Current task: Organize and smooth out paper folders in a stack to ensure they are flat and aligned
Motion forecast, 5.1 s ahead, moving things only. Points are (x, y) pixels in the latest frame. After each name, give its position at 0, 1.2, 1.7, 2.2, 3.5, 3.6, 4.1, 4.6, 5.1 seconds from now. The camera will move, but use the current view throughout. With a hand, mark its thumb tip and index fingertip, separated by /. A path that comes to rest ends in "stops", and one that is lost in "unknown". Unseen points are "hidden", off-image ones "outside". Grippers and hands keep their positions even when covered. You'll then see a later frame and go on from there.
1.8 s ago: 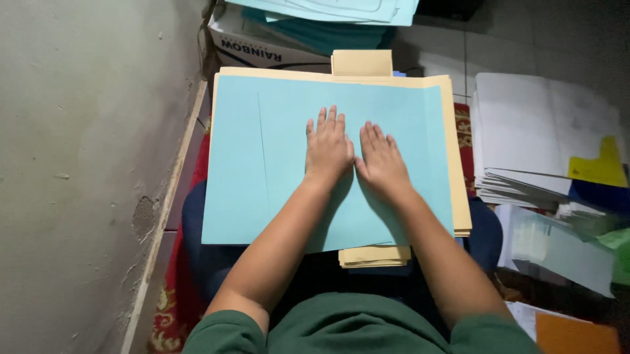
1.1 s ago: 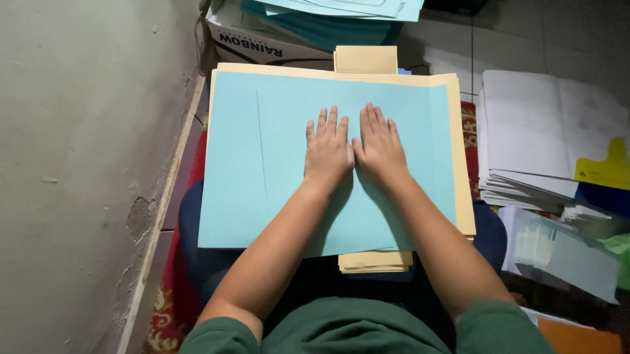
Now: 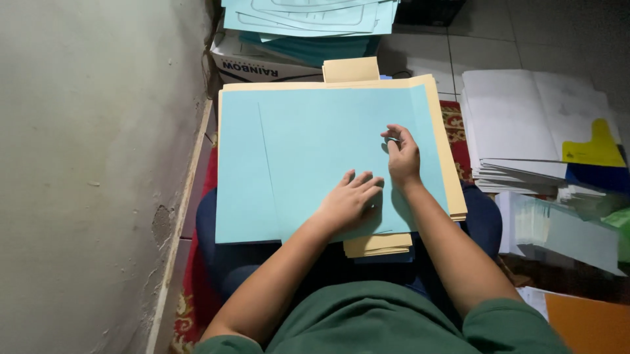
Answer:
light blue printed folder: (321, 165) (320, 163) (339, 152) (373, 97) (319, 153) (321, 152) (357, 98) (324, 8) (323, 10)
left hand: (375, 210)/(378, 191) (374, 212)/(372, 213) (379, 218)/(382, 210) (335, 192)/(344, 190) (255, 177)/(253, 162) (255, 177)/(255, 165) (262, 113)/(280, 109) (304, 118)/(304, 105) (308, 119)/(308, 112)
right hand: (392, 143)/(389, 127) (369, 146)/(369, 155) (382, 145)/(380, 143) (423, 136)/(417, 134) (414, 185)/(413, 173) (413, 184)/(413, 173) (402, 149)/(403, 152) (371, 10)/(365, 19) (414, 153)/(415, 142)

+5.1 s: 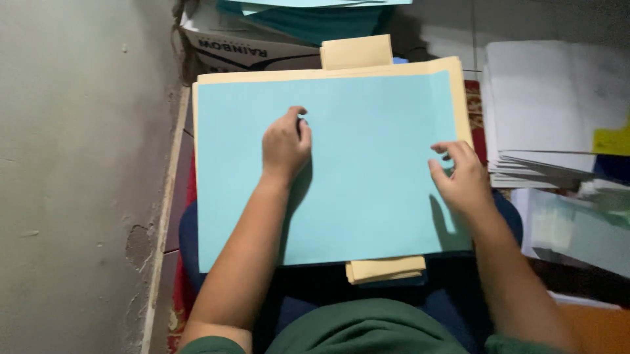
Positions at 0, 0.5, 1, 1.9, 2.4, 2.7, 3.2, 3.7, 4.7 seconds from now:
light blue printed folder: (333, 169) (325, 166) (286, 168) (279, 168) stops
left hand: (303, 123)/(304, 114) (306, 133)/(312, 125) (400, 155)/(410, 137) (380, 146)/(379, 118) (379, 146)/(376, 119) (378, 146)/(373, 116) (376, 143)/(373, 118) (376, 143)/(373, 117) (378, 140)/(370, 113)
right hand: (430, 163)/(432, 150) (440, 201)/(447, 172) (403, 192)/(397, 173) (408, 206)/(388, 177) (396, 141)/(380, 111) (385, 97)/(370, 65) (392, 120)/(377, 89) (410, 232)/(393, 197) (397, 160)/(383, 128)

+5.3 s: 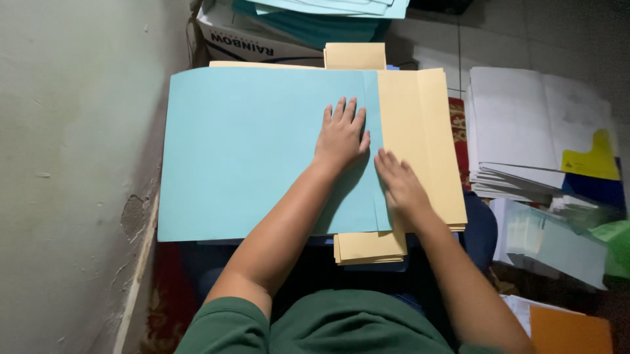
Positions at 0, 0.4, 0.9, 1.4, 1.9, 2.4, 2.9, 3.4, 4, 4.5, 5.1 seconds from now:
light blue printed folder: (274, 153) (276, 152) (279, 150) (281, 147) (286, 146) (280, 149) (277, 148) (322, 152) (317, 151) (315, 151) (388, 144)
left hand: (368, 133)/(363, 109) (365, 131)/(363, 107) (371, 129)/(362, 102) (380, 104)/(378, 76) (381, 169)/(383, 137) (367, 190)/(367, 158) (359, 186)/(366, 161) (338, 171)/(345, 159) (314, 182)/(320, 172) (310, 175)/(320, 169) (327, 178)/(335, 173)
right hand: (390, 191)/(373, 157) (382, 104)/(369, 73) (388, 193)/(377, 158) (388, 215)/(378, 179) (385, 210)/(376, 178) (398, 215)/(395, 195) (377, 198)/(373, 188) (493, 179)/(480, 174) (435, 178)/(443, 172) (421, 188)/(422, 171) (501, 166)/(498, 131)

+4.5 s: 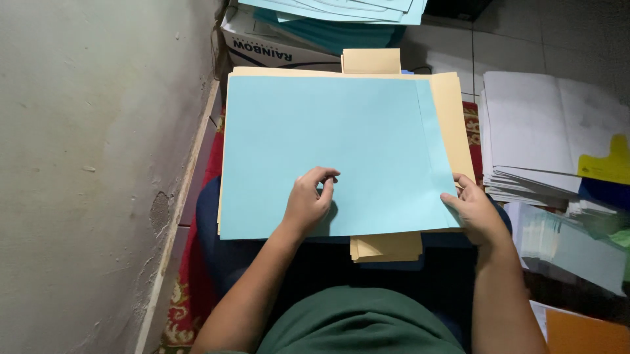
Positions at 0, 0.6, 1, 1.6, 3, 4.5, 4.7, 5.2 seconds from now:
light blue printed folder: (337, 157) (412, 152) (360, 147) (348, 153) stops
left hand: (332, 180)/(341, 175) (349, 183)/(356, 179) (299, 159)/(319, 157) (342, 177)/(334, 153) (371, 136)/(362, 110) (345, 175)/(323, 147) (328, 207)/(304, 180) (315, 90)/(284, 75)
right hand: (438, 194)/(439, 177) (520, 174)/(517, 140) (425, 207)/(404, 180) (380, 202)/(389, 170) (383, 178)/(393, 147) (376, 142)/(393, 119) (376, 143)/(394, 118) (381, 142)/(398, 117)

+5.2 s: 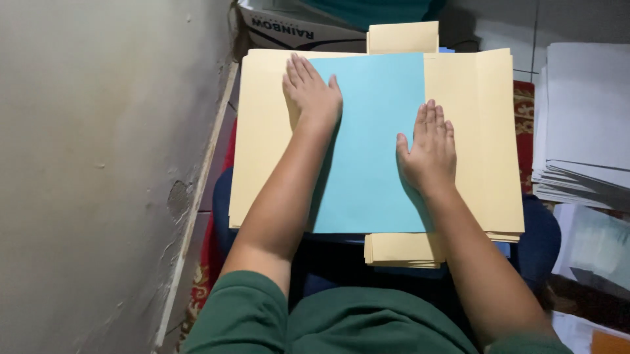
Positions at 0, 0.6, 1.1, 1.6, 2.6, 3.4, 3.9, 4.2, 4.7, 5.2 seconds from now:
light blue printed folder: (367, 144) (369, 148) (368, 146) (370, 147) (370, 147) (422, 122) (381, 152) (381, 148) (420, 97) (434, 78)
left hand: (331, 75)/(299, 58) (342, 121)/(313, 97) (357, 120)/(329, 93) (342, 69)/(320, 47) (334, 64)/(314, 42) (368, 127)/(364, 94) (378, 170)/(370, 186) (367, 175)/(361, 186) (368, 153)/(367, 129) (367, 117)/(369, 113)
right hand: (402, 135)/(425, 105) (399, 135)/(426, 108) (400, 136)/(428, 110) (401, 141)/(427, 116) (429, 117)/(424, 126) (452, 162)/(468, 151) (383, 216)/(387, 176) (465, 202)/(479, 181) (489, 205)/(503, 176) (483, 155)/(499, 136)

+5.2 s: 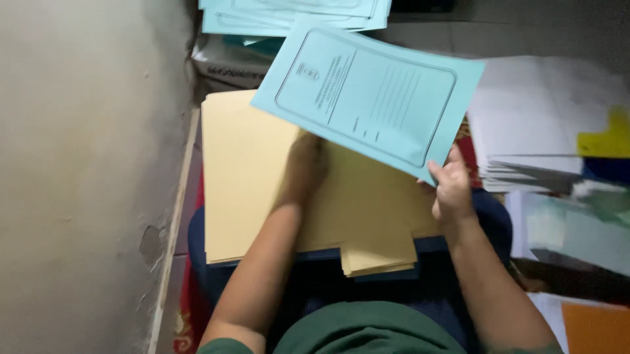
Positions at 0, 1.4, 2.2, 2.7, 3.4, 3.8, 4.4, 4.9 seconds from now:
light blue printed folder: (372, 100) (300, 16) stops
cream manila folder with flaps: (340, 182) (340, 182) (331, 163) (293, 169) (292, 161) (288, 172) (278, 165) (284, 172)
left hand: (325, 141)/(326, 137) (325, 151)/(326, 143) (324, 153)/(326, 145) (373, 171)/(378, 156) (375, 157)/(375, 132) (375, 154)/(371, 129) (373, 154)/(367, 128) (375, 155)/(373, 128)
right hand: (428, 159)/(438, 141) (445, 180)/(460, 160) (435, 193)/(439, 164) (404, 193)/(401, 177) (397, 179)/(384, 149) (394, 188)/(393, 160) (370, 117)/(376, 91) (379, 149)/(383, 122)

